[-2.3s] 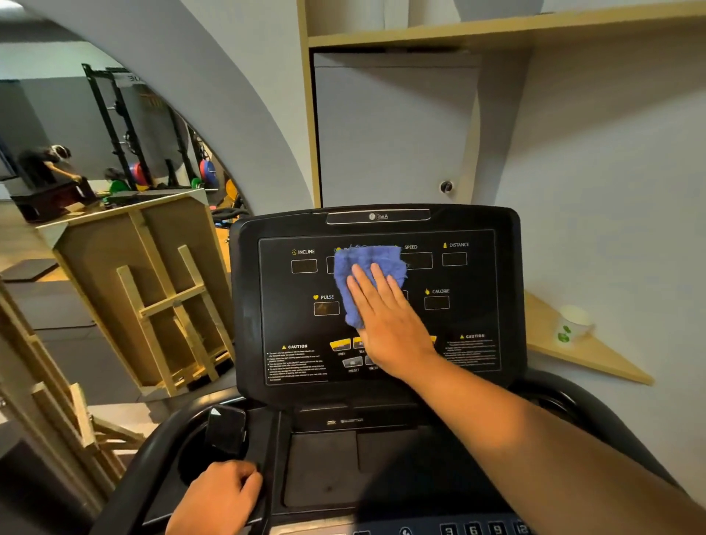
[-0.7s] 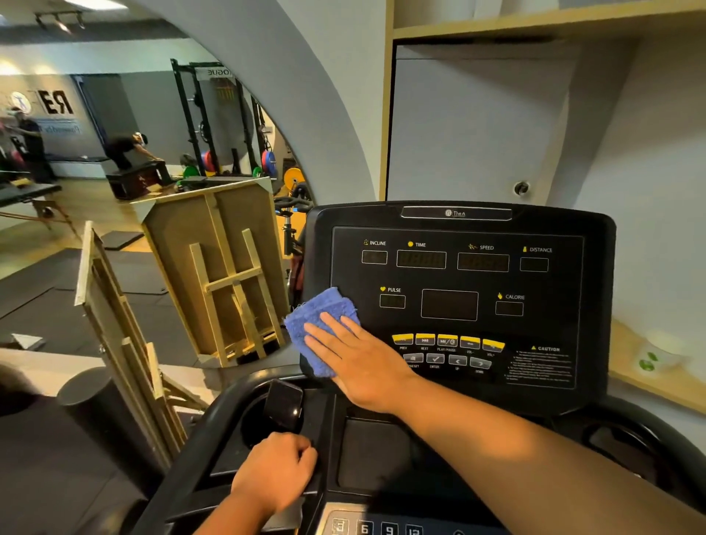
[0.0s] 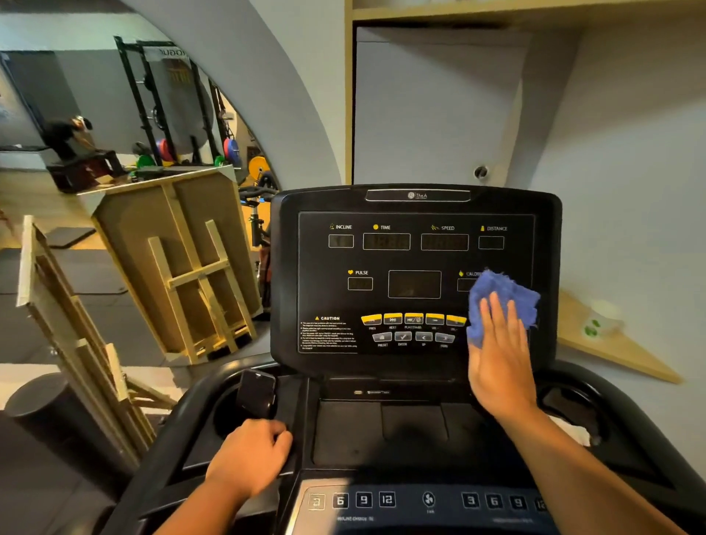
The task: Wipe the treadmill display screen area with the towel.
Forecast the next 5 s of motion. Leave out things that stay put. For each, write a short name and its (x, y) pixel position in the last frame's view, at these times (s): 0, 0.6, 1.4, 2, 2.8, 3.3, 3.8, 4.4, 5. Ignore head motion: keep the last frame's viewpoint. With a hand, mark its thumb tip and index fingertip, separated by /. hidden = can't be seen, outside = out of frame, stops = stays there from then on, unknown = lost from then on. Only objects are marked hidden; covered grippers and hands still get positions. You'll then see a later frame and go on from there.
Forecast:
blue towel: (502, 307) (472, 312) (510, 338) (391, 351) (309, 349) (285, 306) (295, 260) (285, 295) (321, 237)
right hand: (474, 336)/(491, 300) (456, 349)/(461, 307) (485, 376)/(491, 337) (407, 391)/(384, 357) (321, 389)/(298, 358) (295, 345)/(276, 316) (308, 298)/(286, 266) (305, 329)/(278, 305) (321, 277)/(312, 239)

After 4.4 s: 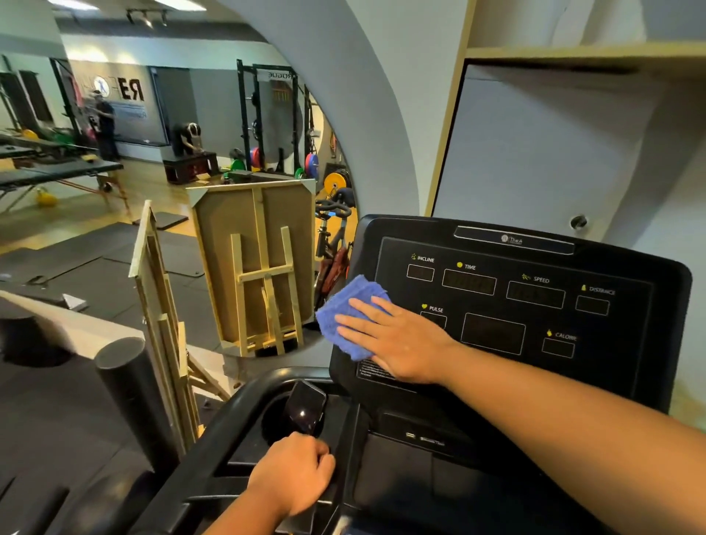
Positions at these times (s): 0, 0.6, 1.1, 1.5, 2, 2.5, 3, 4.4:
blue towel: (354, 315) (401, 265) (657, 287) (623, 277) (628, 295) (585, 300) (376, 327) outside
left hand: (330, 452)/(313, 475) (332, 449)/(318, 472) (333, 450)/(322, 466) (334, 449)/(330, 461) (333, 451)/(330, 470) (327, 451)/(314, 471) (328, 451)/(314, 475) (443, 492)/(455, 480)
right hand: (368, 354)/(346, 324) (393, 305)/(391, 265) (608, 304)/(646, 279) (589, 303)/(615, 266) (572, 311)/(604, 280) (549, 334)/(566, 294) (379, 370)/(364, 334) (653, 529)/(588, 502)

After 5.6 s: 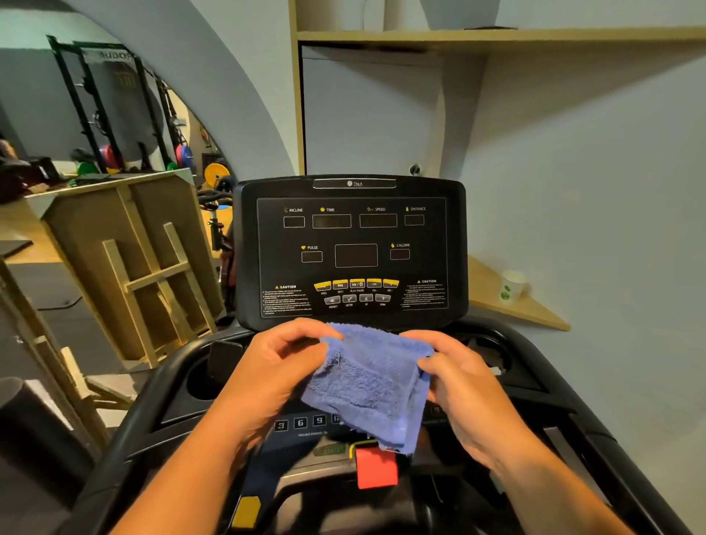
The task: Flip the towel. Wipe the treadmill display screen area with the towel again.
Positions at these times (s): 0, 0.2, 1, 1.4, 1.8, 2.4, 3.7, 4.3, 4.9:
blue towel: (370, 383) (371, 383) (368, 338) (357, 364) (362, 363) (392, 401) (273, 224) (284, 236) (296, 226)
left hand: (339, 349)/(343, 342) (350, 336)/(347, 336) (333, 284)/(340, 287) (322, 341)/(312, 320) (332, 360)/(329, 314) (392, 391)/(381, 385) (297, 239)/(284, 205) (311, 255)/(303, 225) (321, 244)/(314, 213)
right hand: (419, 361)/(395, 339) (420, 373)/(391, 343) (390, 298)/(372, 313) (383, 346)/(376, 338) (389, 346)/(388, 326) (370, 329)/(372, 336) (492, 410)/(491, 407) (477, 377)/(483, 397) (470, 368)/(479, 389)

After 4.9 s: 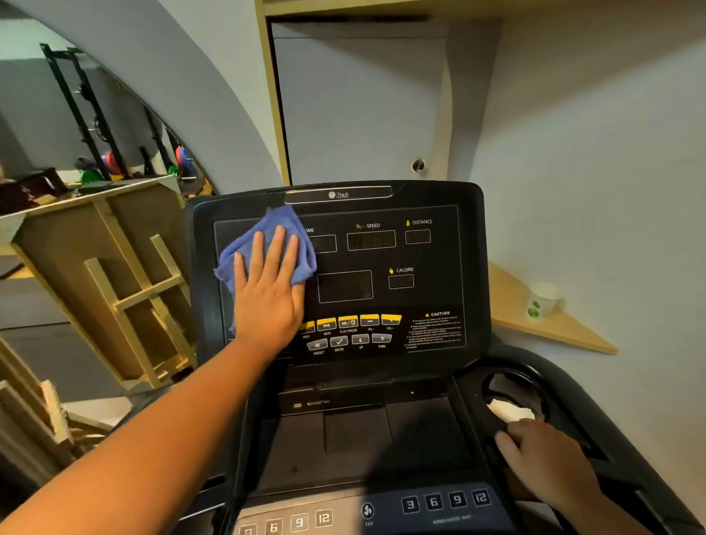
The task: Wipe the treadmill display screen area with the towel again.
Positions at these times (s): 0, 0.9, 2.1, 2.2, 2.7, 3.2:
blue towel: (266, 254) (338, 222) (427, 209) (445, 249) (428, 224) (438, 278)
left hand: (299, 275)/(289, 235) (375, 239)/(355, 201) (457, 234)/(451, 193) (470, 284)/(476, 242) (452, 252)/(453, 212) (447, 307)/(466, 275)

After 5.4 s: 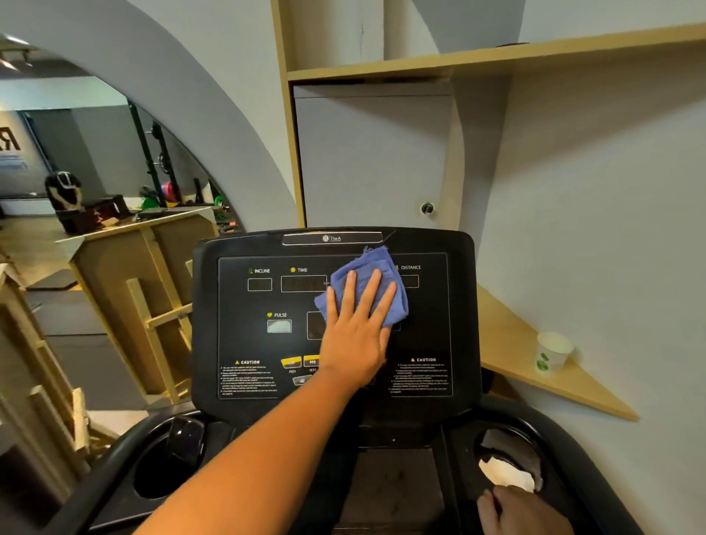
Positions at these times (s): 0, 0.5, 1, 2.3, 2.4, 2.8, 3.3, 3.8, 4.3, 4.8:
blue towel: (363, 289) (254, 287) (239, 324) (332, 376) (350, 379) (287, 380) (425, 360) (431, 348) (439, 340) (393, 269)
left hand: (387, 322)/(385, 283) (292, 301)/(272, 267) (266, 349)/(258, 311) (375, 392)/(352, 358) (390, 407)/(376, 366) (314, 406)/(306, 367) (431, 398)/(450, 363) (427, 389)/(453, 363) (442, 382)/(465, 348) (416, 309)/(423, 269)

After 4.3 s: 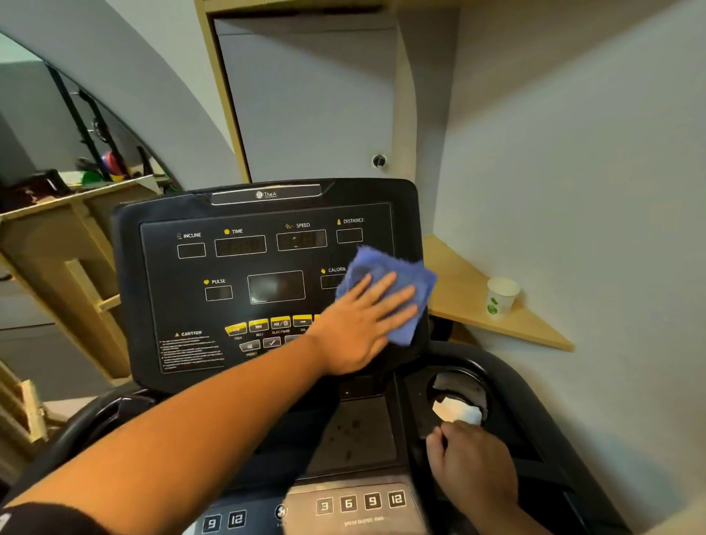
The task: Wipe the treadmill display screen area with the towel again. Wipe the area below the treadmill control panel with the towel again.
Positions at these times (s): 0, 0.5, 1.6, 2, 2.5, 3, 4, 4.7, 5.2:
blue towel: (386, 292) (335, 222) (156, 243) (305, 267) (164, 277) (372, 319) (179, 362) outside outside
left hand: (390, 333)/(412, 298) (361, 262)/(367, 221) (203, 259)/(178, 223) (338, 303)/(336, 264) (204, 297)/(184, 262) (387, 360)/(398, 323) (200, 395)/(209, 355) outside/(7, 516) outside/(196, 520)
right hand: (433, 441)/(444, 463) (429, 426)/(435, 438) (435, 434)/(443, 459) (435, 441)/(441, 462) (438, 434)/(444, 459) (440, 446)/(444, 463) (439, 426)/(441, 458) outside outside

